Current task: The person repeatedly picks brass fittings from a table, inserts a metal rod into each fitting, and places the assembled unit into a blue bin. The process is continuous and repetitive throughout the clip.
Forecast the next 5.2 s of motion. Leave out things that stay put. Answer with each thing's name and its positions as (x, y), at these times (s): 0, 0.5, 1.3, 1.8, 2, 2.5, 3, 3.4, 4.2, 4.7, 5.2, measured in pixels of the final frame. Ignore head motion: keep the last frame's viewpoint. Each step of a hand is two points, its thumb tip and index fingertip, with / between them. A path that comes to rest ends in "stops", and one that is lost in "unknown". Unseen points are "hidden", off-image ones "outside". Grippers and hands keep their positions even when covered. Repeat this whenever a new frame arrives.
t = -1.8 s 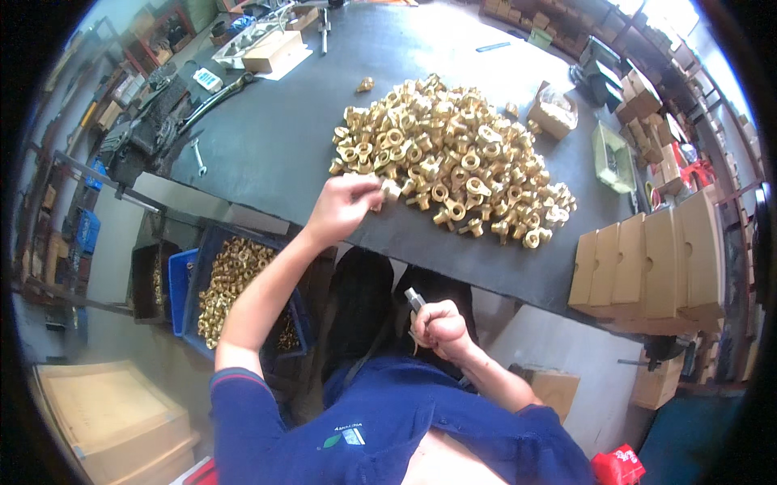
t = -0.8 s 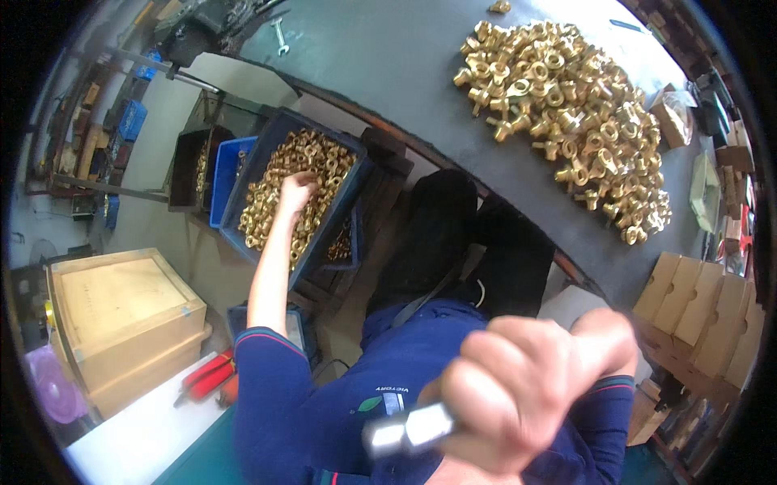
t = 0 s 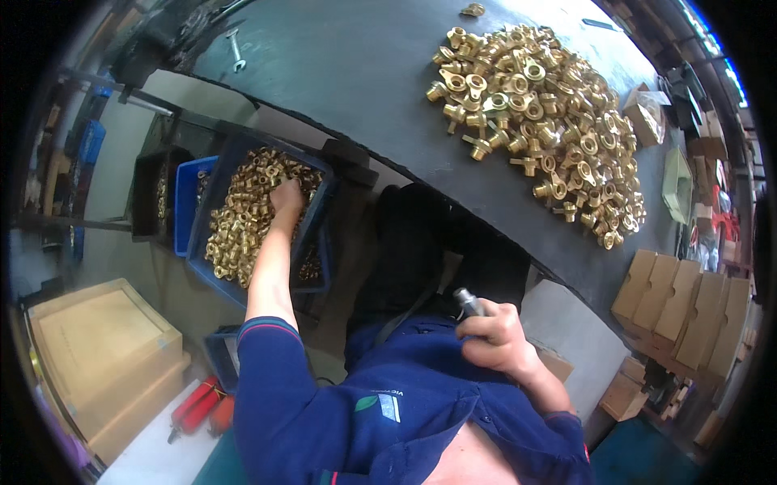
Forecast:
short steel rod gauge: (470, 306) (450, 300) (457, 297) (471, 284) (490, 290) (506, 278) (495, 245) (480, 263) (458, 278) (464, 283) (461, 284)
brass fitting: hidden (294, 194) (445, 278) (461, 267) (471, 262) (559, 43) hidden hidden hidden hidden hidden
left hand: (292, 191)/(292, 191) (290, 195)/(296, 187) (430, 279)/(442, 273) (446, 272)/(458, 265) (457, 259)/(468, 255) (550, 49)/(553, 41) (503, 200)/(515, 180) (493, 207)/(512, 200) (270, 210)/(265, 203) (273, 219)/(269, 210) (267, 217)/(262, 216)
right hand: (468, 345)/(467, 337) (452, 344)/(447, 333) (452, 328)/(451, 327) (467, 318)/(468, 320) (505, 308)/(503, 318) (500, 316)/(490, 312) (484, 285)/(480, 280) (495, 277)/(491, 289) (464, 306)/(460, 310) (468, 309)/(462, 310) (466, 313)/(456, 314)

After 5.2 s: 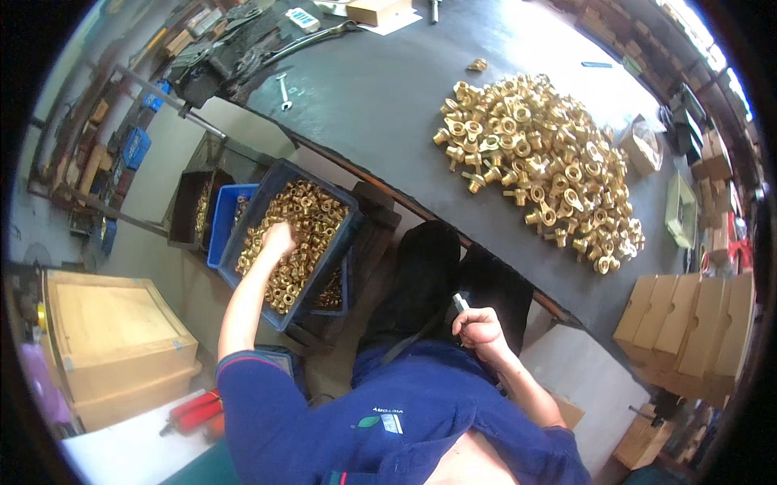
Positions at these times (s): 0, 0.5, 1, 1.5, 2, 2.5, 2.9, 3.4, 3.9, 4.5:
short steel rod gauge: (461, 306) (439, 305) (450, 298) (488, 302) (485, 307) (464, 297) (464, 302) (460, 305) (439, 294) (443, 305)
brass fitting: hidden (426, 287) (434, 259) (536, 85) hidden hidden hidden hidden hidden hidden
brass fitting: hidden hidden hidden hidden hidden hidden hidden hidden (344, 230) (429, 287)
left hand: (299, 239)/(295, 239) (419, 290)/(425, 288) (427, 261)/(436, 259) (536, 89)/(530, 87) (370, 147)/(374, 138) (297, 226)/(296, 222) (297, 236)/(300, 233) (303, 236)/(304, 231) (340, 229)/(344, 220) (423, 280)/(436, 283)
right hand: (465, 333)/(455, 332) (438, 341)/(434, 337) (457, 327)/(453, 330) (486, 331)/(480, 331) (485, 333)/(483, 336) (470, 329)/(462, 326) (466, 330)/(459, 329) (460, 336)/(452, 334) (440, 330)/(434, 328) (442, 340)/(438, 337)

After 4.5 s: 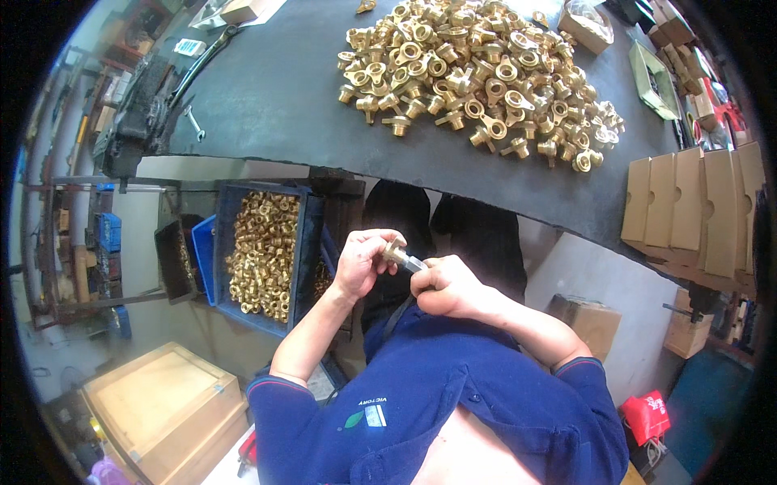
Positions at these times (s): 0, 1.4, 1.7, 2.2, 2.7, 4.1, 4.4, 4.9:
short steel rod gauge: (415, 266) (443, 249) (447, 248) (478, 240) (449, 246) (433, 251) (406, 258) (422, 260)
brass fitting: (395, 252) (355, 185) (383, 102) outside hidden hidden hidden hidden
brass fitting: hidden hidden hidden hidden hidden hidden (331, 227) (407, 247)
left hand: (386, 247)/(401, 245) (339, 186)/(358, 183) (376, 105)/(385, 113) outside (265, 242)/(264, 232) (266, 224)/(264, 221) (321, 234)/(332, 227) (400, 252)/(407, 249)
right hand: (426, 304)/(422, 300) (451, 285)/(443, 286) (456, 283)/(445, 285) (484, 275)/(471, 275) (465, 277)/(452, 280) (444, 282)/(434, 284) (420, 294)/(415, 292) (431, 296)/(431, 291)

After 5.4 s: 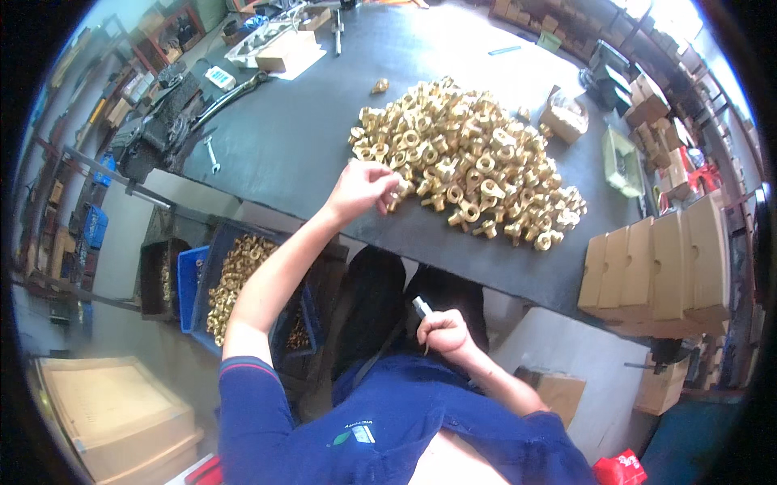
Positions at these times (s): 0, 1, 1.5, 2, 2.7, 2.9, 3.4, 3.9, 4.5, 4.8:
short steel rod gauge: (422, 309) (423, 311) (416, 313) (417, 313) (416, 316) (400, 319) (394, 322) (399, 327) (424, 312) (442, 312)
brass fitting: hidden hidden hidden hidden hidden (282, 271) (368, 306) (384, 314) (353, 170) (358, 118)
left hand: (397, 179)/(398, 185) (255, 272)/(257, 262) (266, 270)/(265, 271) (272, 279)/(264, 272) (273, 282)/(270, 280) (277, 275)/(282, 270) (358, 307)/(368, 305) (379, 320)/(380, 319) (346, 176)/(347, 170) (356, 119)/(354, 116)
right hand: (429, 340)/(421, 341) (432, 339)/(421, 339) (425, 342)/(415, 341) (427, 341)/(416, 340) (426, 346)/(415, 345) (409, 350)/(403, 348) (405, 357)/(401, 354) (404, 357)/(402, 356) (433, 340)/(426, 341) (448, 337)/(441, 336)

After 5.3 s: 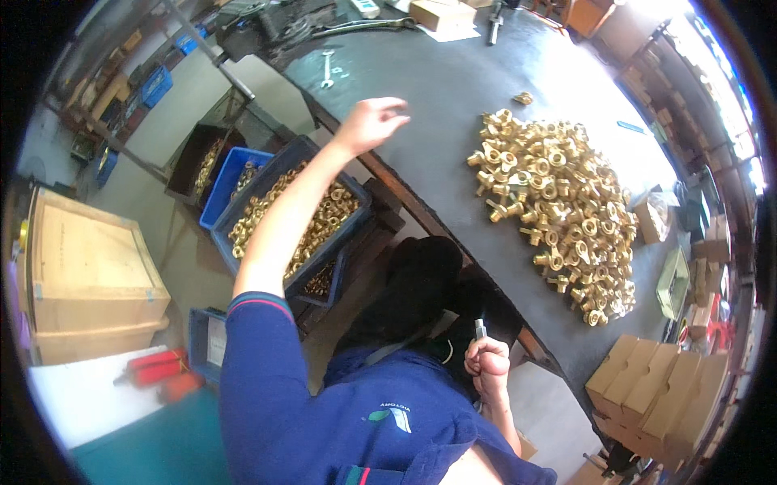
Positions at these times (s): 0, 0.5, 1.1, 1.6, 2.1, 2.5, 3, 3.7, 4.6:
short steel rod gauge: (481, 331) (462, 317) (460, 324) (458, 328) (443, 319) (445, 322) (474, 327) (480, 328) (467, 325)
brass fitting: hidden hidden hidden (315, 212) (432, 295) (442, 304) (450, 230) (523, 120) hidden
left hand: (400, 120)/(401, 108) (312, 228)/(314, 223) (310, 229)/(311, 223) (318, 217)/(316, 215) (425, 293)/(430, 294) (435, 310)/(439, 309) (434, 218)/(456, 229) (522, 123)/(518, 119) (296, 184)/(299, 169)
right hand: (477, 356)/(473, 356) (461, 347)/(455, 344) (457, 352)/(450, 349) (453, 358)/(445, 354) (436, 360)/(431, 355) (441, 353)/(434, 354) (468, 357)/(464, 354) (472, 356)/(469, 353) (468, 354)/(462, 350)

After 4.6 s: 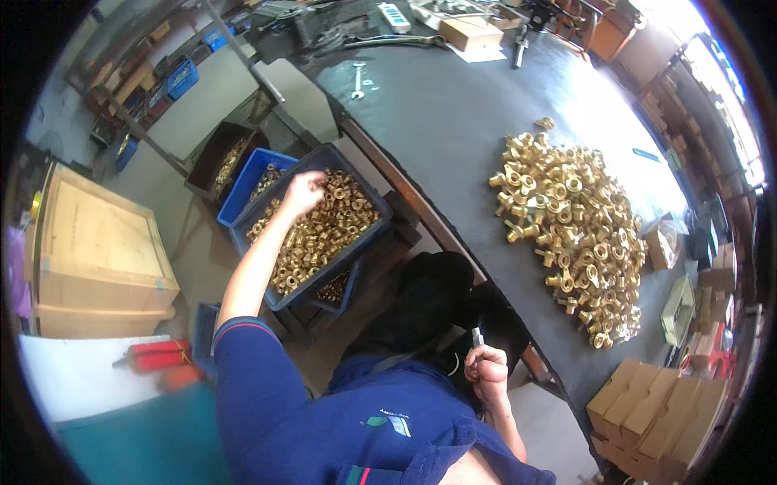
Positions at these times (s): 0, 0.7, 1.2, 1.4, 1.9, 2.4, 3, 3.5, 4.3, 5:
short steel rod gauge: (477, 339) (471, 340) (456, 329) (458, 331) (456, 334) (492, 341) (493, 342) (475, 333) (476, 336) (462, 332)
brass fitting: hidden hidden (395, 263) (439, 307) (450, 318) (550, 142) hidden hidden hidden hidden
left hand: (320, 190)/(324, 176) (311, 230)/(309, 226) (389, 254)/(398, 253) (436, 292)/(447, 302) (448, 313)/(455, 322) (542, 151)/(545, 148) (484, 139)/(487, 132) (296, 235)/(294, 230) (297, 247)/(296, 241) (445, 309)/(450, 312)
right hand: (475, 368)/(470, 363) (468, 367)/(463, 363) (453, 363)/(447, 359) (453, 371)/(450, 366) (453, 365)/(447, 366) (483, 372)/(478, 369) (487, 372)/(481, 369) (473, 364)/(466, 359) (473, 365)/(467, 361) (454, 369)/(452, 366)

